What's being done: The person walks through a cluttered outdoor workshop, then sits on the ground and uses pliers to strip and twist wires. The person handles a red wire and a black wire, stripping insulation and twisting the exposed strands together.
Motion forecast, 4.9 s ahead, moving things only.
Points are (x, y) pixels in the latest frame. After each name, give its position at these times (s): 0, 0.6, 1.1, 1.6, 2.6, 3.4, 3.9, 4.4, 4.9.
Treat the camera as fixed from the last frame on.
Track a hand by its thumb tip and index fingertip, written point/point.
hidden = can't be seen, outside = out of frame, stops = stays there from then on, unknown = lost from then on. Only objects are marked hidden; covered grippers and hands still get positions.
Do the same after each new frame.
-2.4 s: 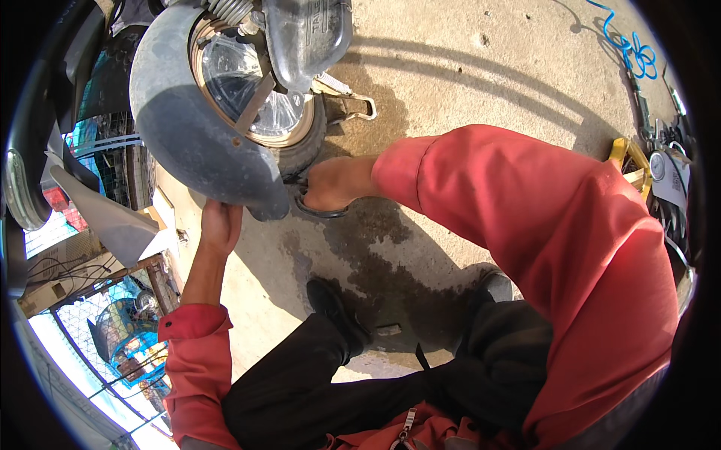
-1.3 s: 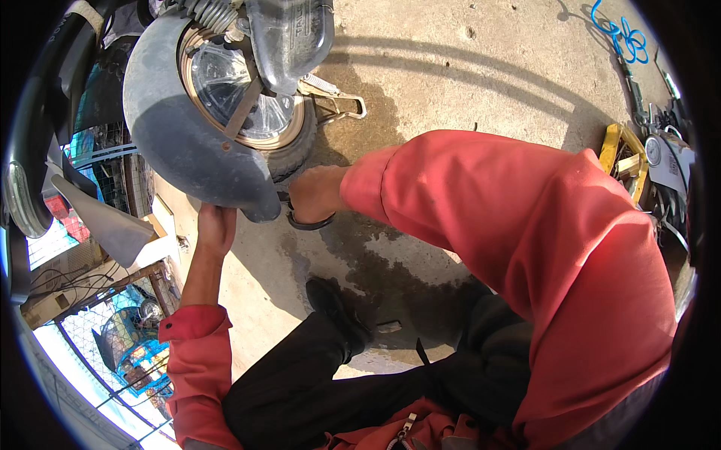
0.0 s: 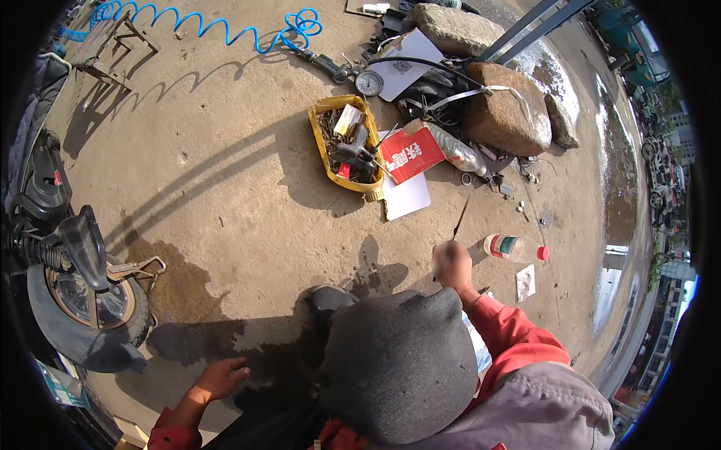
black-handled scissors: (455, 234) (455, 213) (455, 213) (455, 213) (455, 213) hidden hidden hidden hidden
blue coiled air hose: (225, 32) (225, 32) (225, 32) (217, 23) outside hidden (128, 5) outside outside
left hand: (248, 371)/(243, 360) (247, 373)/(241, 360) (249, 378)/(243, 364) (253, 387)/(251, 370) unknown
right hand: (433, 249)/(445, 253) (456, 216)/(454, 221) (466, 70)/(459, 71) (464, 24)/(449, 23) unknown

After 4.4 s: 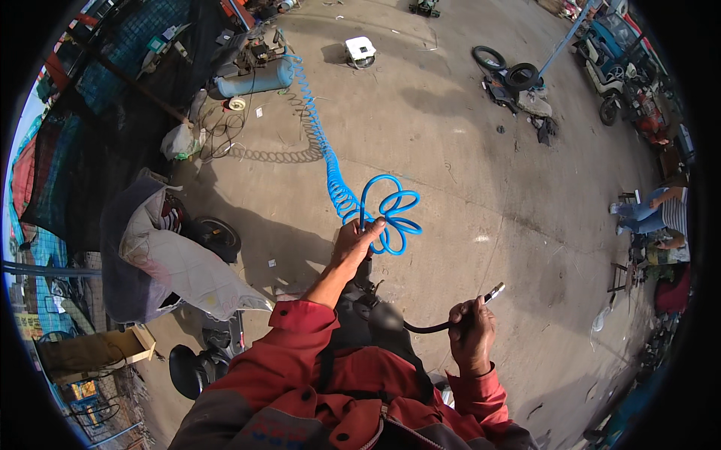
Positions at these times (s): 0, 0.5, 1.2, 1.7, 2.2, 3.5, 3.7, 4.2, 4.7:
tire inflator with pressure gauge: (377, 309) (307, 185) (364, 1) outside outside outside outside outside outside
blue coiled air hose: (351, 202) (343, 153) (320, 61) (315, 23) (290, 15) (264, 25) (278, 24) (276, 25) (278, 40)
left hand: (376, 218)/(372, 231) (334, 113)/(327, 123) outside outside outside outside outside outside outside
right hand: (485, 296)/(466, 311) (429, 185)/(419, 187) (427, 4)/(415, 14) outside outside outside outside outside outside

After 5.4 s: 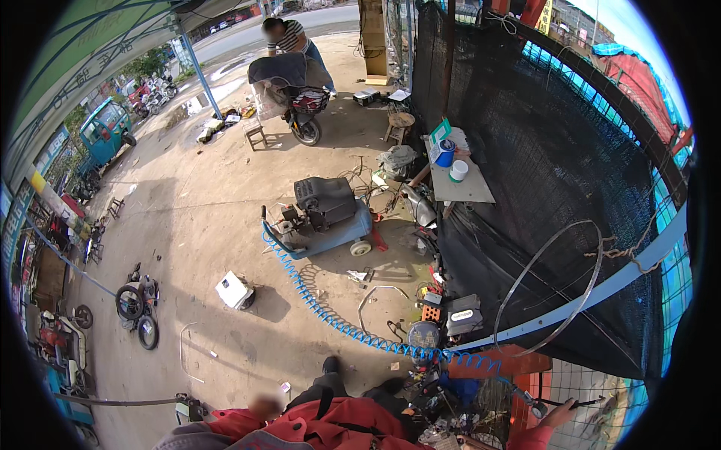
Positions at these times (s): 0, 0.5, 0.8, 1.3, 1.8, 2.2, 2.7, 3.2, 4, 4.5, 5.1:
left hand: (275, 401)/(277, 405) (258, 391)/(262, 396) (246, 415)/(251, 419) (264, 438)/(269, 441) (274, 433)/(277, 436) (288, 448)/outside unknown
right hand: (574, 398)/(575, 398) (516, 403)/(523, 403) (418, 397)/(422, 398) (415, 347)/(417, 349) (423, 384)/(425, 389) (430, 375)/(431, 379) (412, 370)/(415, 375) (397, 375)/(400, 378) (362, 366)/(365, 369) (332, 346)/(332, 348) (296, 284)/(296, 285)

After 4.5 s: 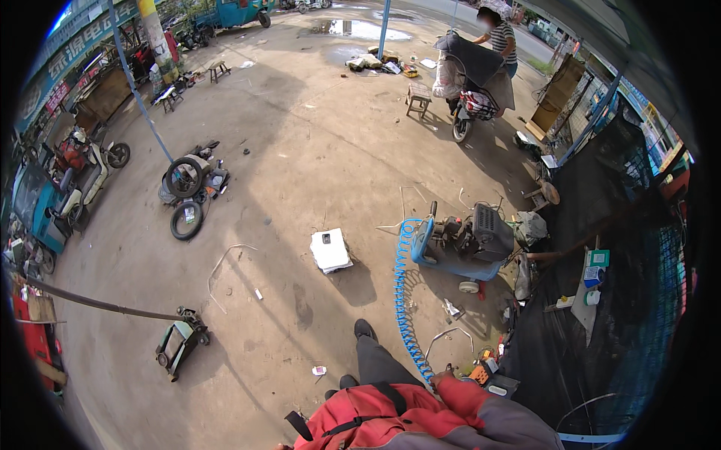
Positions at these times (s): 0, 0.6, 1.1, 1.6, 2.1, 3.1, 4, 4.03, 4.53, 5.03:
left hand: (296, 437)/(294, 438) (301, 415)/(299, 417) (305, 421)/(304, 424) (260, 404)/(261, 405) (249, 398)/(253, 398) (146, 300)/(151, 308) (138, 284)/(140, 289) (138, 285)/(140, 290) (149, 309)/(152, 315) (125, 298)/(130, 300)
right hand: (429, 379)/(428, 381) (435, 308)/(435, 309) (423, 315)/(422, 320) (376, 282)/(377, 284) (313, 261)/(316, 263) (258, 252)/(262, 259) (221, 256)/(220, 261) (220, 254)/(219, 258) (237, 217)/(237, 218) (186, 208)/(185, 210)

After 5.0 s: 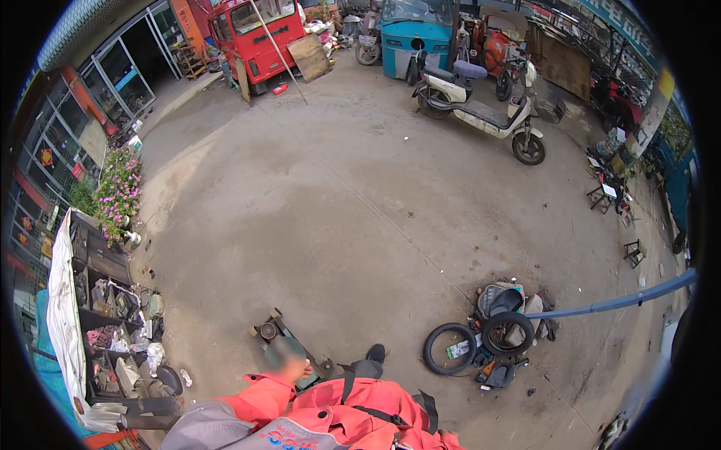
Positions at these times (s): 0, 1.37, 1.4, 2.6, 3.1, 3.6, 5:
left hand: (307, 360)/(308, 363) (284, 278)/(289, 283) (279, 271)/(284, 276) (230, 161)/(233, 163) (207, 136)/(208, 138) (205, 121)/(207, 122) (178, 102)/(178, 101)
right hand: (443, 420)/(440, 422) (389, 187)/(390, 188) (384, 184)/(384, 185) (293, 106)/(294, 106) (265, 98)/(265, 99) (248, 81)/(249, 82) (211, 81)/(212, 81)

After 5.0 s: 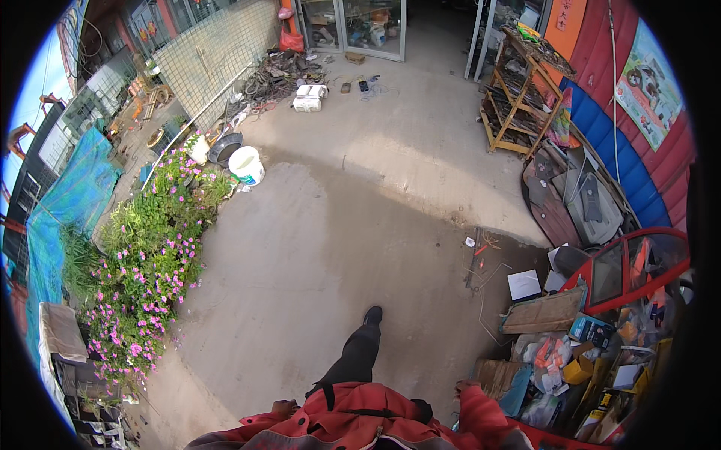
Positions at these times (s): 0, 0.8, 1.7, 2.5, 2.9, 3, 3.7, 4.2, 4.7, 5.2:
left hand: (294, 399)/(295, 404) (324, 250)/(322, 252) (360, 90)/(362, 93) (396, 69)/(399, 71) (386, 48)/(389, 49) (384, 47)/(389, 48) (401, 43)/(405, 45) (379, 38)/(380, 39) (372, 31)/(373, 31) (347, 45)/(349, 45)
right hand: (457, 385)/(456, 384) (472, 259)/(471, 261) (464, 134)/(462, 136) (459, 69)/(459, 68) (432, 46)/(432, 48) (425, 42)/(425, 44) (387, 34)/(387, 35) (369, 32)/(370, 34) (336, 38)/(338, 38) (328, 60)/(330, 60)

